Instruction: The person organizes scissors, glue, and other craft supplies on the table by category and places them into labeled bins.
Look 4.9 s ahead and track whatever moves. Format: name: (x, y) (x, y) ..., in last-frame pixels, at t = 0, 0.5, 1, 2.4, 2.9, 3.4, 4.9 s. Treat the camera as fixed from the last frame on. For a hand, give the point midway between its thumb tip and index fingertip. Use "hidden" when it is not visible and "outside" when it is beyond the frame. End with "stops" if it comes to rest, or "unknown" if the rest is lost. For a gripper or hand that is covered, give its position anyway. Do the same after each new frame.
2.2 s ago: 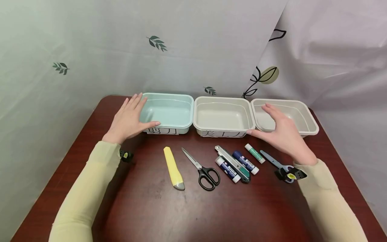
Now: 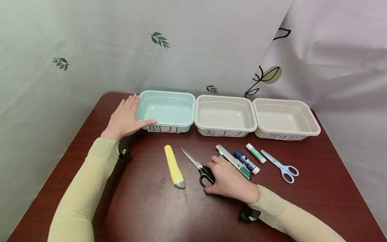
black-handled scissors: (201, 168) (200, 162) (199, 132) (172, 102) (171, 116) stops
right hand: (203, 182) (202, 172) (201, 143) (174, 106) (169, 107) (173, 94) (234, 106)

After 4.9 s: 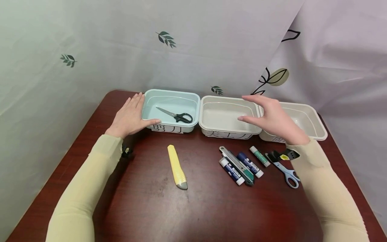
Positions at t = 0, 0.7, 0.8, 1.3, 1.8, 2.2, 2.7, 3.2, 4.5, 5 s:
light blue scissors: (284, 170) (284, 170) (284, 170) (284, 170) (284, 170) (284, 170) (286, 170) (285, 170) (283, 162) (274, 154)
right hand: (240, 107) (264, 127) (266, 129) (279, 142) (289, 154) (291, 167) (291, 178) (291, 180) (290, 171) (282, 162)

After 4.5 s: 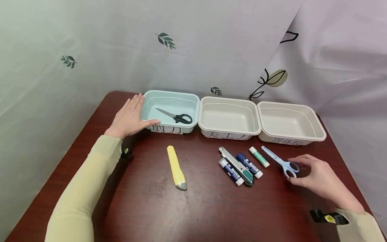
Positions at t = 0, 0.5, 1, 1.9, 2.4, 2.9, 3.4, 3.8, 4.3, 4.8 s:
light blue scissors: (281, 162) (273, 154) (255, 141) (235, 122) (214, 108) (189, 95) (175, 104) (166, 114) stops
right hand: (289, 172) (281, 163) (262, 149) (242, 129) (219, 116) (194, 103) (180, 106) (178, 105) (180, 97) (188, 93)

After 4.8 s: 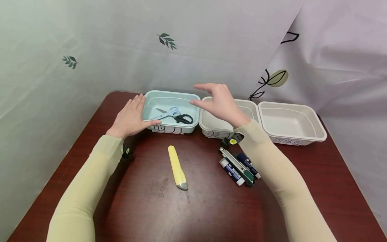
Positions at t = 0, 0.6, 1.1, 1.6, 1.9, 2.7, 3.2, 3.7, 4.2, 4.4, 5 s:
yellow utility knife: (177, 167) (177, 167) (177, 167) (177, 167) (177, 167) (182, 165) (183, 160) (187, 156) (191, 146) (195, 141) (220, 117)
right hand: (189, 93) (189, 106) (180, 123) (171, 146) (169, 166) (176, 166) (179, 162) (180, 156) (185, 146) (188, 141) (214, 113)

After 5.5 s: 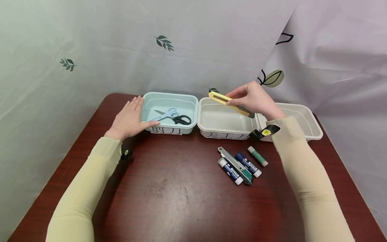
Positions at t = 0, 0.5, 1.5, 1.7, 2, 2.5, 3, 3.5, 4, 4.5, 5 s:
yellow utility knife: (231, 104) (225, 119) stops
dark blue glue stick: (249, 165) (249, 165) (249, 165) (249, 165) (249, 165) (249, 165) (249, 165) (249, 165) (250, 155) (250, 153) (250, 152)
right hand: (225, 101) (224, 108) (236, 101) (237, 105) (238, 115) (236, 148) (238, 164) (239, 167) (237, 167) (234, 164) (234, 164)

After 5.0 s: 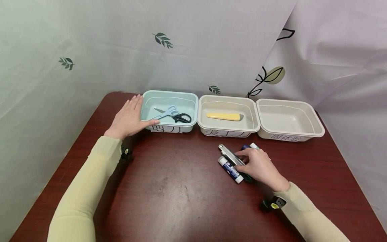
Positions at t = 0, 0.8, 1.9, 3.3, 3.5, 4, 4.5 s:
silver and green utility knife: (235, 161) (237, 160) (243, 141) (244, 97) (242, 94) (234, 99) (229, 111)
right hand: (234, 162) (236, 161) (244, 142) (244, 96) (242, 93) (233, 98) (227, 110)

